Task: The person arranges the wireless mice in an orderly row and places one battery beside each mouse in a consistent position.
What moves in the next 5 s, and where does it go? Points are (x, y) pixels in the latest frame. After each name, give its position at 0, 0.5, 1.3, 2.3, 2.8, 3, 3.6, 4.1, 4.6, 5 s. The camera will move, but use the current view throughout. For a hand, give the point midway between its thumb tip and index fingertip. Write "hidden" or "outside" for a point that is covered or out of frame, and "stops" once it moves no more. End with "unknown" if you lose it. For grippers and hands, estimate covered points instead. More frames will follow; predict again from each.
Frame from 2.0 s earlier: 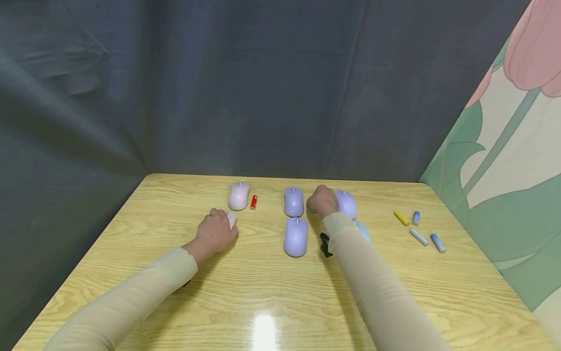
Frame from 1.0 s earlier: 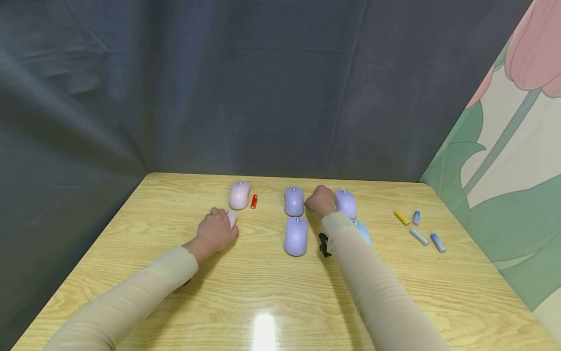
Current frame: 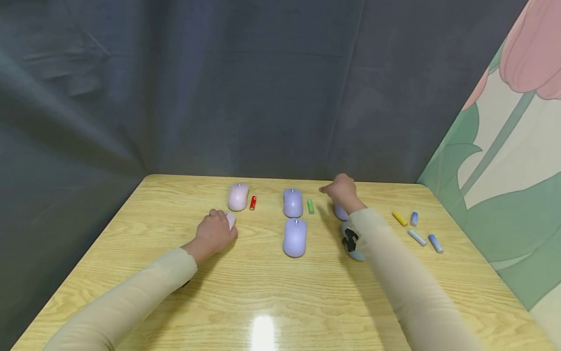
yellow battery: (399, 218) (399, 218) (399, 218) (399, 218) (397, 216) (397, 216) (397, 215) (397, 212) (393, 208) (382, 206)
right hand: (331, 192) (353, 191) (389, 196) (406, 212) (404, 215) (404, 216) (404, 218) (406, 215) (399, 207) (388, 206)

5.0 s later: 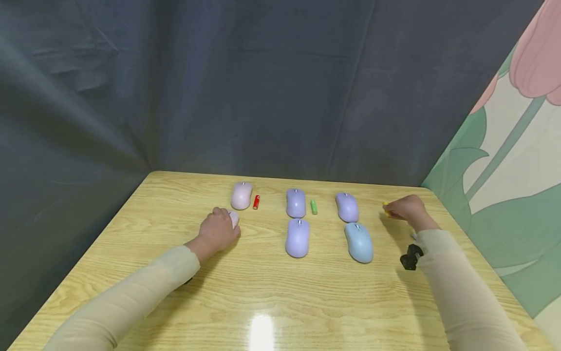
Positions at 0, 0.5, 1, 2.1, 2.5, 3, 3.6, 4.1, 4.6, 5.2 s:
yellow battery: (387, 209) (374, 211) (368, 214) stops
right hand: (392, 208) (380, 212) (375, 214) (371, 214) (371, 213) (370, 213) (370, 212) (370, 212) (372, 210) (387, 203)

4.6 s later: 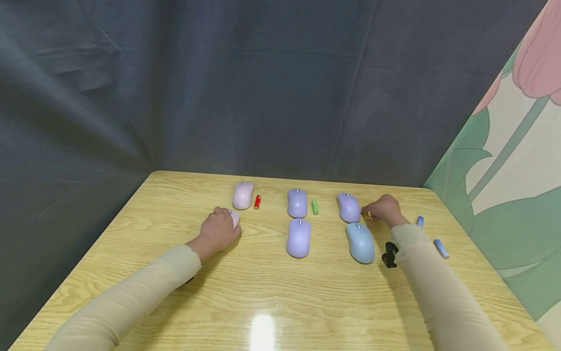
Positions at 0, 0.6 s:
right hand: (374, 211) (388, 204)

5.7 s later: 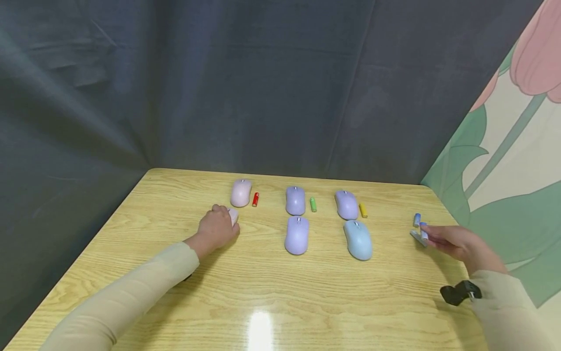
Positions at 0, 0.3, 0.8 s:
blue battery: (423, 231) (410, 226) hidden
right hand: (426, 229) (413, 224) unknown

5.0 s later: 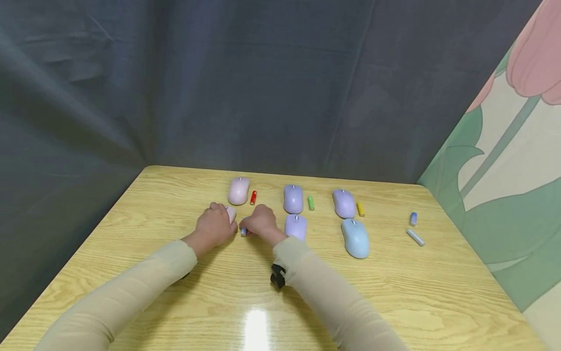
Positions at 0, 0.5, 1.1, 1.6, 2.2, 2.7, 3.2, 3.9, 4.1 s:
right hand: (251, 227) (251, 227) (251, 227) (251, 227) (250, 225) (258, 220) (277, 216) (318, 210) unknown

